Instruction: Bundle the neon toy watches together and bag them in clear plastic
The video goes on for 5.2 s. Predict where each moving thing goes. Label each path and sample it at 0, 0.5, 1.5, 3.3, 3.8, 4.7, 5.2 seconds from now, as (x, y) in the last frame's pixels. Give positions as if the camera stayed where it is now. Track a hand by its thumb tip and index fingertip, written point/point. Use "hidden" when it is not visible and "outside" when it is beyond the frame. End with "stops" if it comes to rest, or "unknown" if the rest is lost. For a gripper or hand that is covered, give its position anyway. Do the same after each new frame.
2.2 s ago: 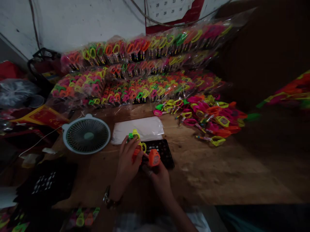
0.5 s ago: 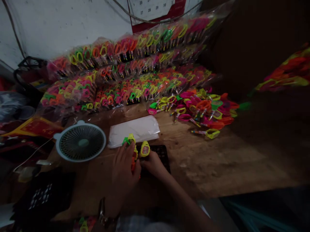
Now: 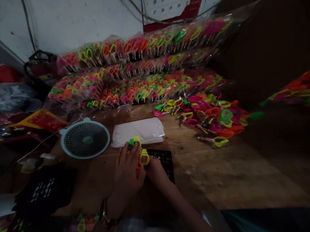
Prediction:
pink toy watch: (157, 113) (157, 113) (150, 140) (143, 143) stops
yellow toy watch: hidden hidden hidden (161, 138) (152, 142) (148, 143) (151, 140)
left hand: (140, 163)/(141, 146) (138, 167)/(140, 157) (141, 159)/(142, 154) unknown
right hand: (142, 163)/(137, 162) (139, 165)/(136, 163) (141, 150)/(141, 150) (156, 147)/(155, 143) (147, 148)/(148, 144) (147, 150)/(144, 148) (171, 127)/(172, 125)

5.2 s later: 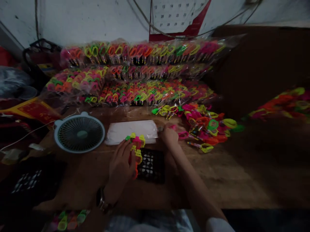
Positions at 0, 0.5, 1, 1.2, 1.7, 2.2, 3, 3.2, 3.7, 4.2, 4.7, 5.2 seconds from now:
pink toy watch: (173, 128) (153, 155) (148, 153) (149, 154) (146, 152) (146, 149) stops
yellow toy watch: (206, 148) (206, 148) (206, 148) (206, 148) (206, 148) (208, 149) (189, 159) (174, 157) (151, 162) (145, 162) (145, 164) (145, 165)
pink toy watch: (184, 135) (184, 135) (184, 135) (184, 135) (184, 135) (184, 135) (184, 135) (184, 135) (184, 135) (184, 135) (184, 137) (167, 154)
left hand: (132, 151)/(134, 143) (136, 164)/(140, 153) (141, 164)/(142, 150) (141, 162)/(142, 150) (143, 165)/(142, 146) (148, 153)/(142, 138) (150, 152)/(146, 142) (150, 151)/(148, 143) (139, 143)/(144, 138) (140, 163)/(145, 154) (144, 166)/(148, 158) (143, 166)/(148, 158)
right hand: (165, 131)/(166, 129) (159, 161)/(158, 161) (141, 159)/(140, 159) (144, 159)/(142, 159) (142, 161)/(136, 158) (192, 145)/(190, 142) (171, 161)/(169, 157) (166, 162)/(163, 158) (141, 167)/(143, 162) (141, 166)/(136, 162) (185, 141)/(184, 135) (158, 163)/(158, 159)

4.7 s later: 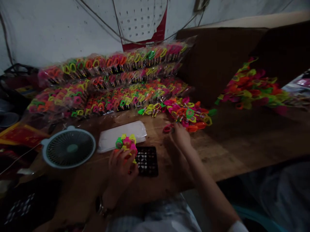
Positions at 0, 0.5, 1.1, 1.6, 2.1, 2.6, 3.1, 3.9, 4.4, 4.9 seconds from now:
pink toy watch: (168, 130) (152, 147) (140, 164) (133, 161) (117, 174) stops
green toy watch: hidden hidden hidden hidden hidden hidden (167, 149) (161, 144) (123, 159) (120, 158)
left hand: (134, 163)/(136, 155) (131, 163)/(135, 155) (128, 160)/(133, 153) (139, 168)/(140, 156) (137, 169)/(137, 157) (127, 178)/(128, 164) (126, 178)/(126, 167) (124, 183)/(124, 173) (122, 180)/(121, 168) (125, 171)/(124, 154)
right hand: (169, 133)/(168, 128) (146, 157)/(147, 154) (136, 170)/(138, 167) (141, 162)/(138, 158) (171, 112)/(171, 112) (171, 147)/(163, 139) (181, 149)/(171, 141) (159, 158)/(157, 153) (124, 169)/(120, 169) unknown

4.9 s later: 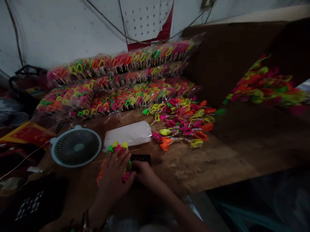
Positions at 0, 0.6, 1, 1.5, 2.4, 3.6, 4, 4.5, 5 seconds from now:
orange toy watch: (166, 140) (158, 140) (139, 145) (135, 143) (135, 140) stops
orange toy watch: (164, 146) (164, 146) (164, 146) (164, 146) (164, 147) (135, 145) (131, 143) stops
pink toy watch: (157, 137) (157, 137) (157, 137) (157, 137) (157, 137) (157, 137) (156, 142) (141, 151) (137, 151)
left hand: (131, 170)/(131, 153) (125, 161)/(128, 150) (125, 161)/(129, 153) (125, 161)/(129, 154) (126, 154)/(126, 142) (130, 150)/(133, 137) (124, 151)/(128, 143) (129, 159)/(133, 151) (130, 156)/(136, 140)

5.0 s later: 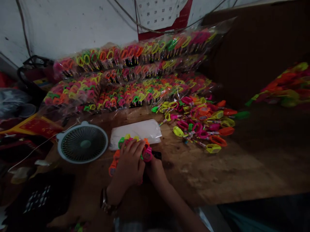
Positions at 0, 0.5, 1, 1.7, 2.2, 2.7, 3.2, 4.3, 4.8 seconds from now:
yellow toy watch: (178, 131) (178, 131) (182, 132) (155, 164) (150, 174) (148, 168) (147, 170) (148, 173) (148, 173)
pink toy watch: hidden hidden hidden (199, 131) (199, 131) (199, 131) (199, 131) (195, 129) (153, 164)
left hand: (139, 159)/(146, 142) (144, 156)/(145, 142) (143, 152)/(142, 141) (137, 166)/(142, 156) (137, 162)/(142, 150) (135, 165)/(142, 152) (143, 169)/(147, 160) (141, 165)/(145, 153) (136, 158)/(141, 148)
right hand: (144, 160)/(140, 155) (142, 160)/(137, 157) (188, 138)/(184, 133) (143, 169)/(143, 168) (145, 175)/(141, 175) (143, 172)/(139, 173) (143, 173)/(138, 172) (191, 142)/(197, 133) (142, 174)/(141, 171)

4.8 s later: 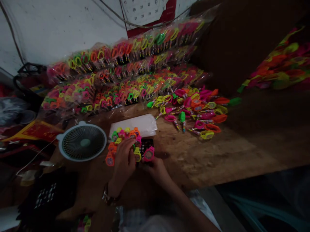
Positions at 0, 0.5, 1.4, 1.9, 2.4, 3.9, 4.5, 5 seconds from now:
pink toy watch: (149, 154) hidden hidden hidden hidden (139, 167) stops
pink toy watch: (170, 119) (170, 119) (154, 150) (148, 151) (145, 154) (141, 152) stops
green toy watch: (183, 117) (183, 117) (183, 117) (183, 117) (183, 117) (179, 118) (154, 136) (146, 140)
left hand: (131, 149)/(136, 140) (137, 153)/(141, 144) (142, 161)/(141, 149) (144, 158)/(142, 143) (142, 159)/(143, 146) (118, 155)/(121, 144) (145, 150)/(148, 144) (143, 149)/(146, 143)

